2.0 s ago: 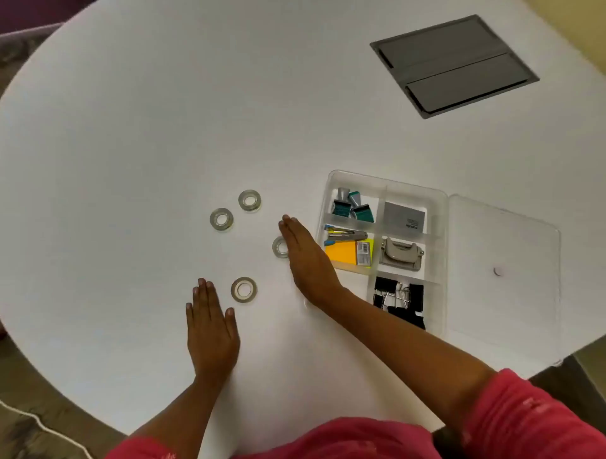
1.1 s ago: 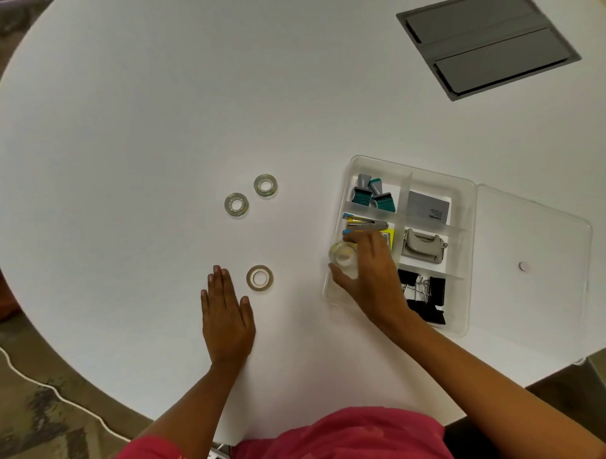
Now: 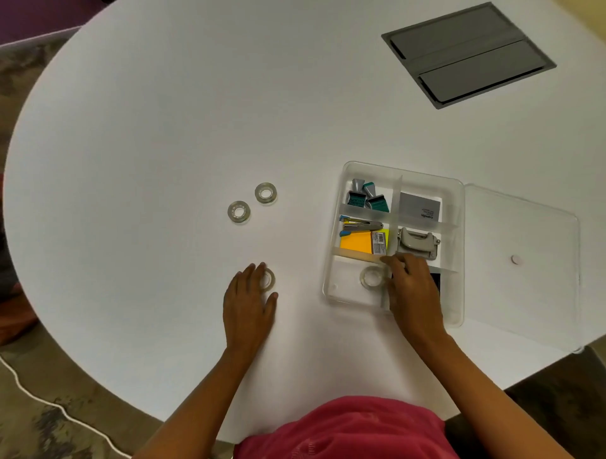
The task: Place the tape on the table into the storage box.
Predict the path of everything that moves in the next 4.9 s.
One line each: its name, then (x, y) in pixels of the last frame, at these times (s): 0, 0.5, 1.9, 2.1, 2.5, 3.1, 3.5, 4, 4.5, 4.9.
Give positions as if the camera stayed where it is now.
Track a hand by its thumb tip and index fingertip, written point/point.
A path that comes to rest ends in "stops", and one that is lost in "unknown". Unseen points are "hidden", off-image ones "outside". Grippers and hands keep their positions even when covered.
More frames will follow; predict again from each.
brownish tape roll: (263, 279) (323, 266) (357, 278) stops
clear tape roll: (265, 193) (265, 193) (265, 193) (266, 193) (267, 193) (361, 252) (364, 277) hidden hidden hidden
clear tape roll: (239, 211) (239, 211) (239, 211) (239, 211) (239, 211) (239, 211) (239, 211) (239, 211) (237, 212) (268, 224)
left hand: (273, 296)/(260, 267) (332, 278)/(321, 248) (256, 232)/(217, 219) (254, 233)/(216, 219) (252, 230)/(216, 217) (243, 244)/(218, 229) (241, 247)/(218, 230) stops
right hand: (392, 286)/(390, 264) (447, 301)/(463, 277) (290, 204)/(277, 182) (281, 205)/(255, 179) (275, 192)/(261, 184) (353, 268)/(353, 242) (372, 297)/(361, 275) (335, 252)/(317, 231) (240, 222)/(224, 206) (267, 237)/(256, 211)

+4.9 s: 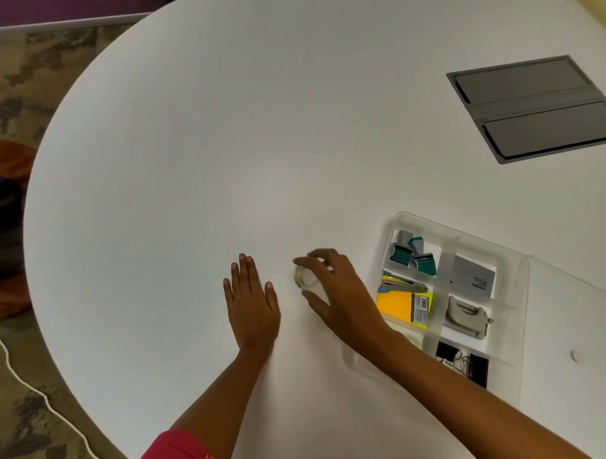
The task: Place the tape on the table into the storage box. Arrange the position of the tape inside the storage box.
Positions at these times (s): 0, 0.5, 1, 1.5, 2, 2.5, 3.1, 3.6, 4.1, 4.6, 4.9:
brownish tape roll: (393, 349) (393, 349) (393, 349) (393, 349) (393, 349) (392, 348) (380, 332) (376, 335) hidden hidden hidden
clear tape roll: hidden hidden hidden (416, 376) (420, 354) (421, 352) hidden hidden hidden hidden (413, 357)
clear tape roll: (307, 276) (390, 347) (375, 355) (375, 359) (375, 359) (375, 359) (375, 359) (374, 359) (386, 344) stops
left hand: (264, 285)/(245, 261) (266, 285)/(248, 263) (289, 311)/(275, 289) (363, 342)/(363, 335) (366, 342)/(363, 337) (364, 341)/(358, 334) (365, 339)/(358, 335) (364, 339)/(357, 334) (364, 340)/(357, 336) (365, 339)/(359, 340) (366, 340)/(361, 345)
right hand: (304, 292)/(297, 261) (383, 354)/(382, 324) (396, 370)/(382, 338) (436, 387)/(438, 380) (425, 384)/(428, 367) (415, 391)/(413, 376) (401, 362)/(391, 344) (383, 355)/(397, 352) (404, 354)/(405, 354) (390, 348)/(403, 357) (419, 360)/(421, 348)

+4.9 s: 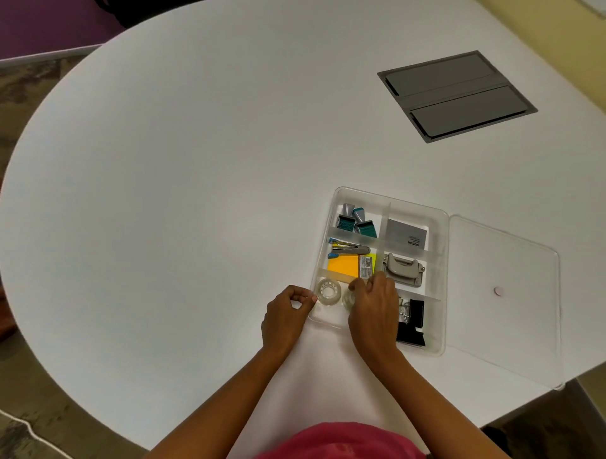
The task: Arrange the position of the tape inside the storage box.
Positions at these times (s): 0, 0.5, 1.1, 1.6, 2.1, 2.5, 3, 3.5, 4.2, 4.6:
right hand: (361, 304)/(361, 294) (360, 311)/(365, 301) (341, 314)/(348, 296) (347, 310)/(348, 300) (354, 317)/(372, 305) (365, 323)/(366, 314) (335, 321)/(344, 298) (337, 311)/(341, 306) (343, 299)/(362, 290) (362, 319)/(364, 308)

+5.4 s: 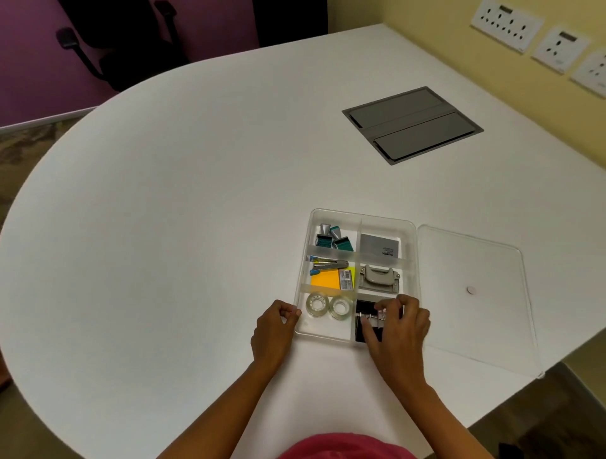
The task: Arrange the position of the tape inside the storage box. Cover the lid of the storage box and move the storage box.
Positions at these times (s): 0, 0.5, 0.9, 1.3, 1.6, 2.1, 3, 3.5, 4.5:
clear plastic lid: (473, 292) (473, 292) (475, 295) (489, 301) (503, 244) (393, 226) (354, 278) (353, 278) (352, 287)
left hand: (297, 308)/(293, 311) (296, 314)/(293, 316) (293, 315)/(289, 317) (292, 314)/(289, 321) (292, 314)/(288, 321) (293, 309)/(290, 318) (290, 329)/(289, 324) (287, 330)/(293, 334) (313, 211)/(301, 220)
right hand: (366, 320)/(380, 309) (433, 350)/(441, 340) (431, 350)/(423, 348) (444, 331)/(445, 345) (497, 288)/(498, 301) (480, 303)/(470, 312) (419, 345)/(422, 349) (416, 352)/(415, 360) (400, 226)/(409, 235)

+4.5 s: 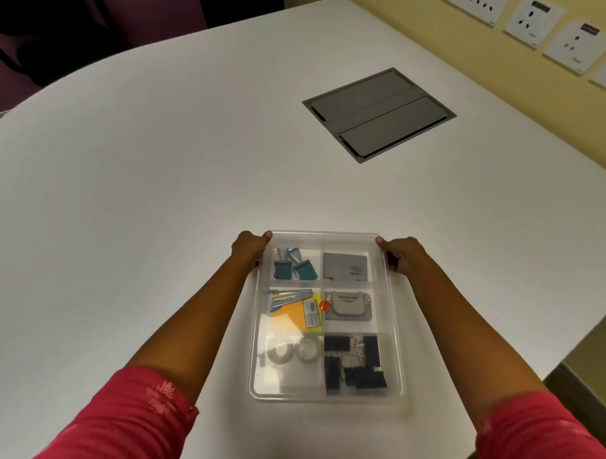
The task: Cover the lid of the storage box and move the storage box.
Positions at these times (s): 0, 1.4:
left hand: (271, 232)/(260, 241) (289, 305)/(264, 271)
right hand: (372, 240)/(382, 250) (356, 293)/(382, 264)

